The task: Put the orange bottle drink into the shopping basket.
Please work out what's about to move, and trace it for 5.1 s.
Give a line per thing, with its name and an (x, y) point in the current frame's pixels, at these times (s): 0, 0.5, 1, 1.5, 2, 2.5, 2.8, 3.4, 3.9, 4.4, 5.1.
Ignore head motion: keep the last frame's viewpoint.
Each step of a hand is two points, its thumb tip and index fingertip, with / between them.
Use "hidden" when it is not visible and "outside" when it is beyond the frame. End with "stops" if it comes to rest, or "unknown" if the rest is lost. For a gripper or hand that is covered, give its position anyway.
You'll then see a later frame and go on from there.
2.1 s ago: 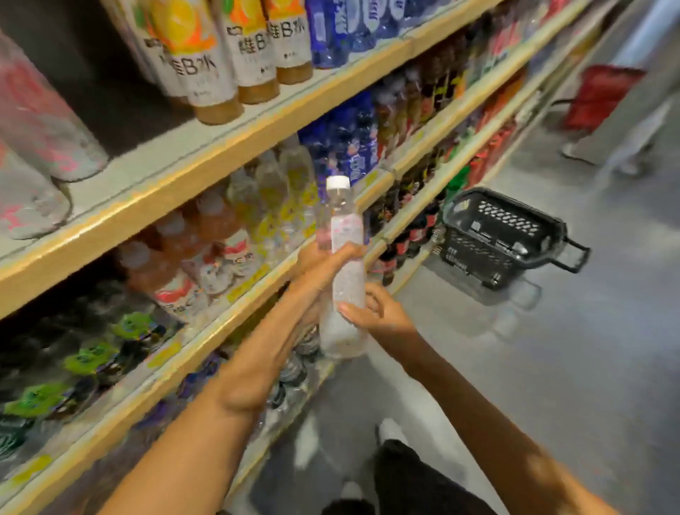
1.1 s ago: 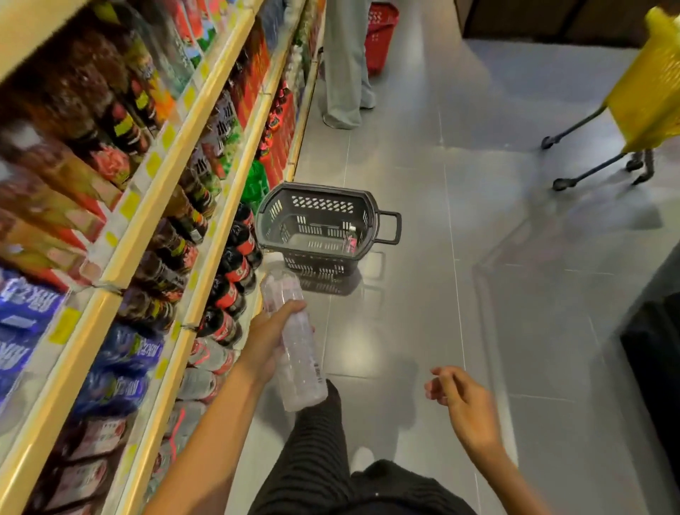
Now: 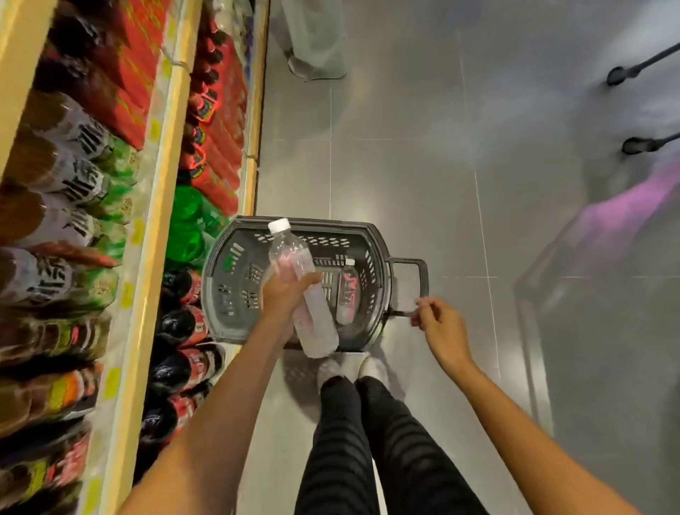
clear bottle with pink label: (303, 289) (318, 291) (328, 291) (328, 295) (328, 295) (328, 295) (328, 295) hidden hidden hidden hidden
left hand: (321, 276)/(302, 270) (332, 287)/(316, 277) (339, 285)/(324, 281) (325, 270)/(328, 271) (236, 326)/(262, 337) (159, 432)/(184, 428) outside outside outside unknown
right hand: (421, 303)/(411, 309) (376, 278)/(390, 273) (375, 275)/(381, 269) (387, 275)/(401, 268) (389, 300)/(382, 315) (341, 318)/(335, 341) (242, 362)/(238, 398) outside outside outside unknown

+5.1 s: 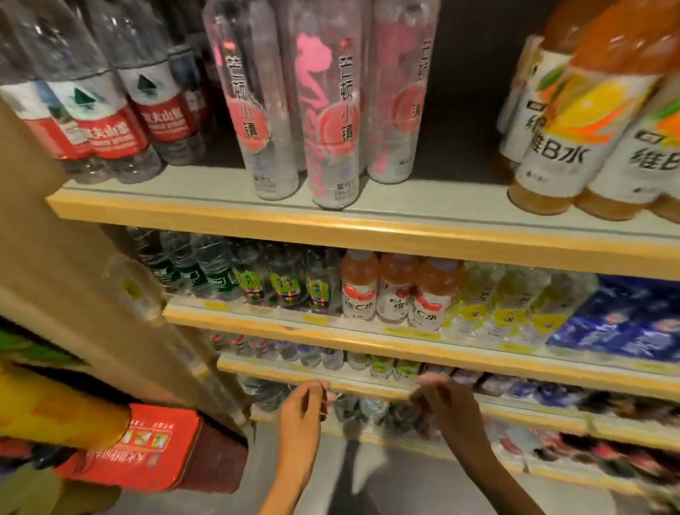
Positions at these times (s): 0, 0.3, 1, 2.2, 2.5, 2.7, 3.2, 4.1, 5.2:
orange vitamin B drink bottle: (584, 111) (584, 111) (584, 111) (499, 157) (490, 157) (493, 131) (474, 128) (473, 126) (485, 120)
left hand: (315, 386)/(334, 392) (362, 340)/(378, 345) (443, 239)/(436, 214) (598, 8)/(568, 5) (592, 31)/(567, 18) outside outside outside outside/(536, 5)
right hand: (424, 381)/(413, 389) (465, 356)/(454, 354) (531, 160)/(618, 142) (440, 217)/(496, 170) (435, 216)/(496, 165) (529, 210)/(447, 180) (438, 230)/(405, 191) (477, 195)/(438, 167) (465, 198)/(471, 148)

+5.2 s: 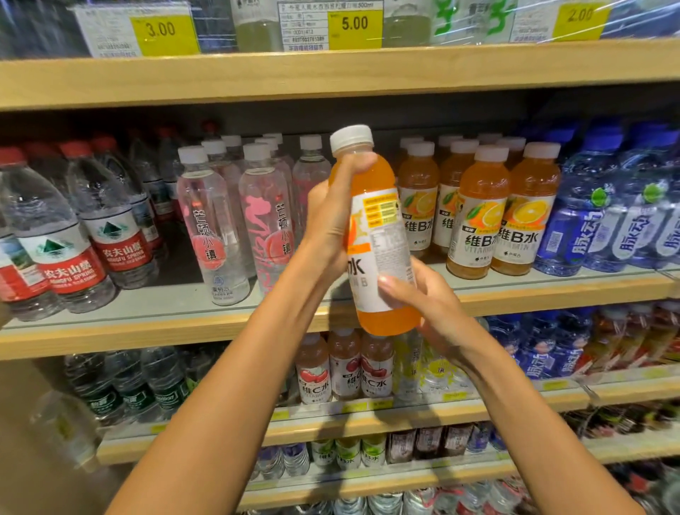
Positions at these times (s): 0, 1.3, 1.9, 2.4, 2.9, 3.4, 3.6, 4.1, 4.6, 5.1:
orange vitamin B drink bottle: (374, 234) (391, 223) (367, 206) stops
clear bottle with pink label: (309, 186) (309, 186) (309, 186) (309, 186) (307, 209) (312, 218) stops
left hand: (384, 163)/(382, 179) (351, 309)/(349, 295) (349, 309)/(345, 294) (325, 325)/(332, 296) (329, 324)/(338, 300) (347, 316)/(353, 312) (347, 314)/(352, 311) (346, 316)/(352, 311) (379, 315)/(381, 298) (400, 305)/(383, 296)
right hand: (368, 283)/(369, 251) (370, 257)/(393, 232) (349, 243)/(360, 239) (331, 246)/(350, 234) (306, 246)/(336, 249) (300, 255)/(335, 236) (299, 255)/(333, 234) (296, 257)/(331, 235) (385, 232)/(397, 223) (397, 232)/(431, 222)

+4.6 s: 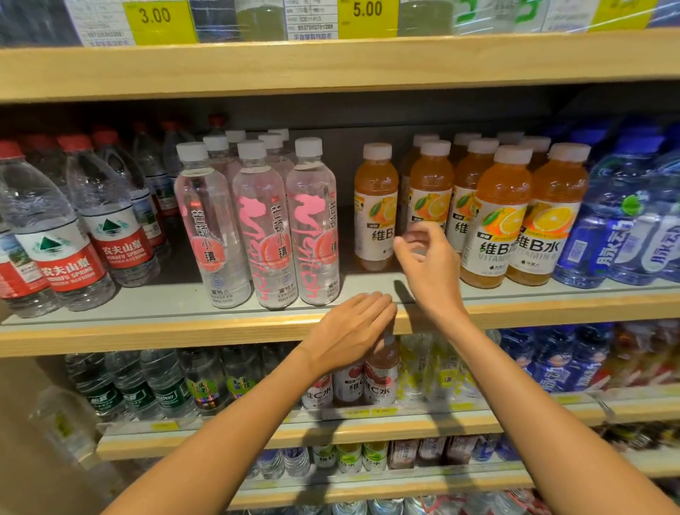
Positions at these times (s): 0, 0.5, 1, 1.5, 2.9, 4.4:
orange vitamin B drink bottle: (429, 199) (429, 199) (422, 200) (450, 228) (441, 241) (431, 243)
left hand: (383, 324)/(387, 305) (406, 314)/(389, 303) (405, 314)/(388, 301) (427, 207)/(415, 202) (465, 166)/(422, 167) (444, 169)/(435, 177)
right hand: (393, 237)/(406, 227) (406, 235)/(443, 226) (393, 234)/(424, 220) (410, 270)/(449, 232) (404, 289)/(429, 268) (424, 285)/(420, 258)

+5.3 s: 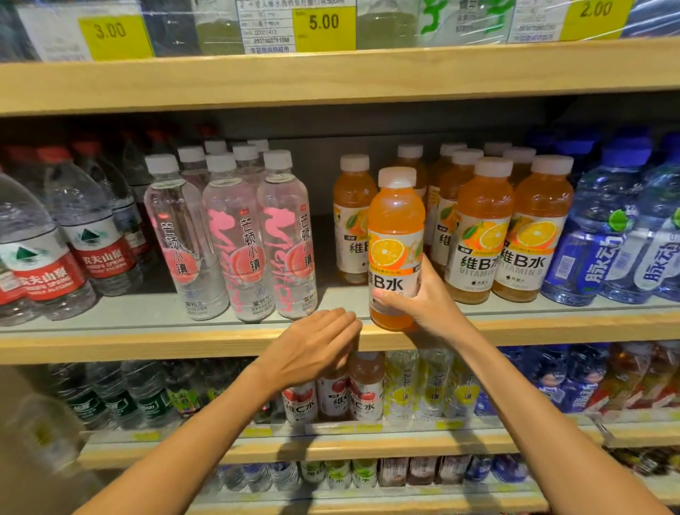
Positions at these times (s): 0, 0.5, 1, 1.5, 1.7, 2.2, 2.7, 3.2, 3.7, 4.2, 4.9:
orange vitamin B drink bottle: (395, 250) (362, 236) (351, 224) stops
orange vitamin B drink bottle: (414, 175) (414, 175) (414, 175) (414, 175) (414, 175) (398, 192) (407, 210) (419, 261) (389, 313) (431, 355) (419, 270)
left hand: (346, 337)/(354, 318) (347, 342)/(355, 318) (349, 341)/(355, 318) (394, 337)/(381, 311) (391, 339)/(381, 310) (390, 339)/(377, 311) (392, 338)/(377, 312) (368, 239)/(385, 245) (401, 216)/(388, 212) (388, 209)/(430, 208) (430, 178)/(383, 175)
right hand: (370, 292)/(390, 251) (345, 280)/(367, 259) (337, 266)/(357, 239) (385, 240)/(414, 224) (385, 239)/(425, 220) (377, 231)/(410, 218) (373, 248)/(404, 236) (378, 301)/(413, 261) (346, 333)/(375, 290) (388, 327)/(337, 326) (381, 311)/(407, 275)

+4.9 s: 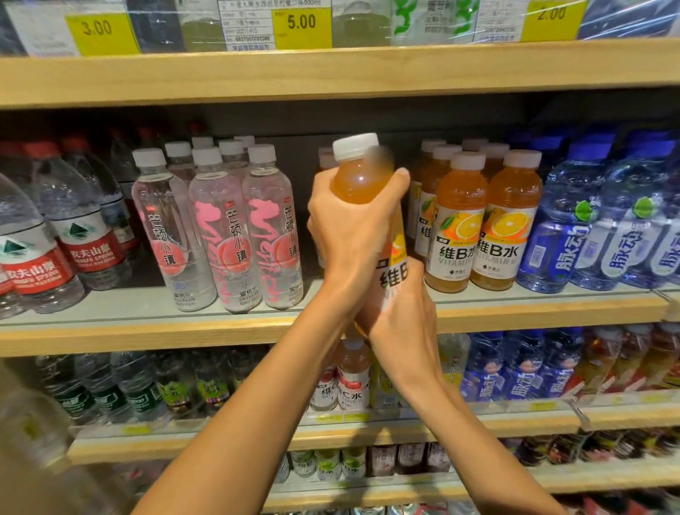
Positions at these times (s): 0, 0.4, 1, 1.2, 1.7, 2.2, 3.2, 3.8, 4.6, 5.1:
orange vitamin B drink bottle: (374, 239) (366, 242) (392, 234) (385, 232) (371, 251) (377, 253) (339, 232) (330, 231) stops
orange vitamin B drink bottle: (457, 223) (457, 223) (457, 223) (457, 223) (457, 223) (457, 223) (457, 223) (457, 223) (457, 223) (442, 222)
left hand: (402, 169)/(360, 167) (384, 170)/(395, 170) (360, 168)/(370, 181) (408, 168)/(381, 162) (391, 182)/(402, 181) (339, 217)/(351, 218) (319, 338)/(328, 309) (320, 342)/(324, 311) (402, 316)/(391, 304) (401, 317)/(390, 302)
right hand: (361, 297)/(386, 262) (401, 274)/(341, 271) (364, 279)/(368, 252) (361, 289)/(392, 254) (366, 312)/(353, 279) (348, 305)/(366, 265) (317, 267)/(346, 242) (312, 265)/(344, 241) (434, 262)/(472, 245) (409, 249)/(447, 241)

